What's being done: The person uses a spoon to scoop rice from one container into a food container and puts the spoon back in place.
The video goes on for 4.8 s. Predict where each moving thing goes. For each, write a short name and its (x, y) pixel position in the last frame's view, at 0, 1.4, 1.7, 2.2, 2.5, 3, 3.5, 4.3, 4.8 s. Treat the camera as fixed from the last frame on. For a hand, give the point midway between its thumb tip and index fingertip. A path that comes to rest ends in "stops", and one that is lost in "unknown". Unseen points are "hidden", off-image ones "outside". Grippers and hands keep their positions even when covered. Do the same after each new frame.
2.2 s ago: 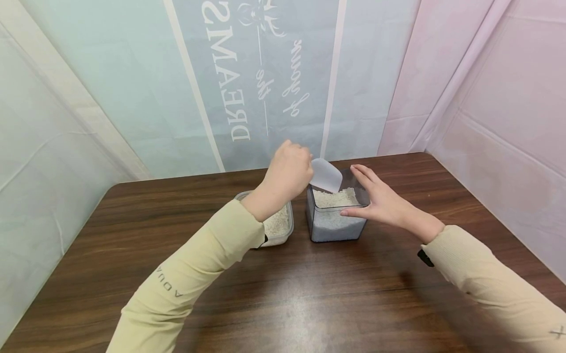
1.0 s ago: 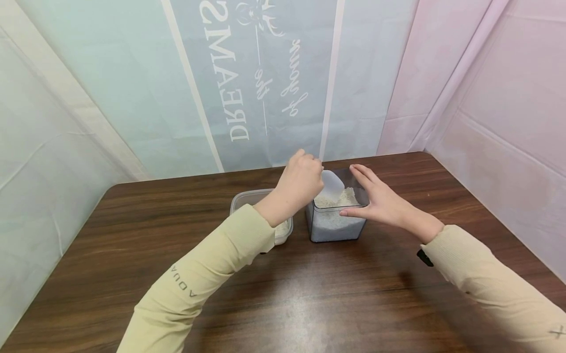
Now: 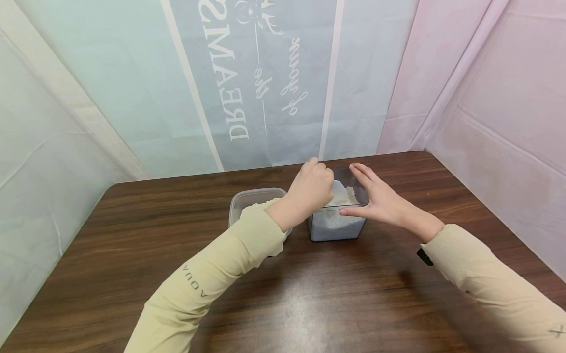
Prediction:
left hand: (329, 184) (344, 196) (343, 195) (341, 194) (339, 190) (334, 182) (329, 180) (323, 179) (317, 178)

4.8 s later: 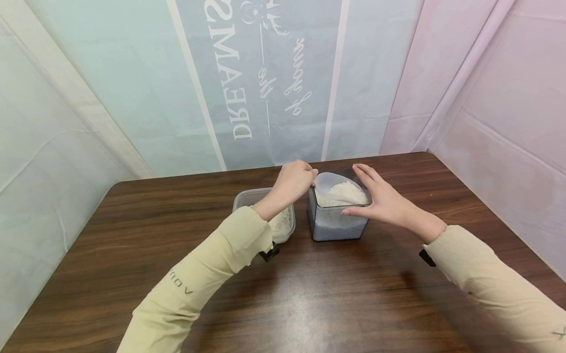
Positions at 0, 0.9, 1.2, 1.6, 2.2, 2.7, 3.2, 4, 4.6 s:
translucent plastic scoop: (335, 187) (332, 183) (328, 181) (323, 180) (307, 181) (292, 183) (278, 183) (265, 183) (255, 184)
left hand: (321, 178) (313, 175) (308, 175) (301, 174) (284, 179) (271, 180) (257, 181) (243, 181) (233, 184)

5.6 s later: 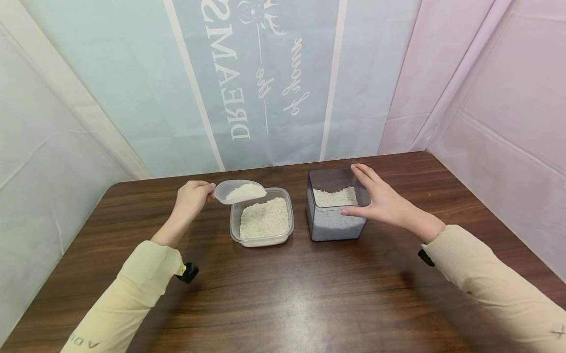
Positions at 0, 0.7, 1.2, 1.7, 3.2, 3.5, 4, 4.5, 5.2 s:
translucent plastic scoop: (237, 191) (231, 195) (228, 194) (226, 193) (228, 190) (231, 185) (242, 177) (255, 168) (281, 164)
left hand: (214, 190) (208, 191) (206, 191) (201, 190) (207, 185) (207, 182) (214, 172) (226, 163) (253, 158)

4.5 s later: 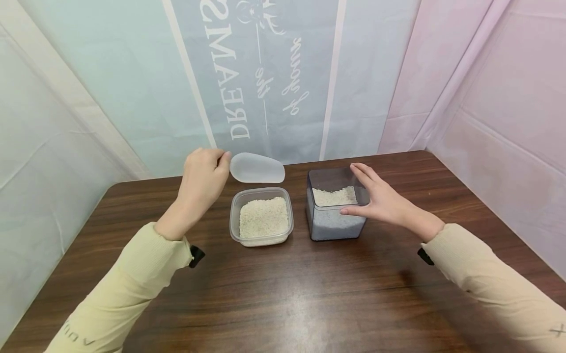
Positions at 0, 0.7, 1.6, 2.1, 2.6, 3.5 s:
translucent plastic scoop: (254, 169) (280, 165) (304, 168) (311, 174) (317, 181) (328, 188)
left hand: (225, 163) (251, 159) (277, 158) (288, 163) (298, 169) (316, 177)

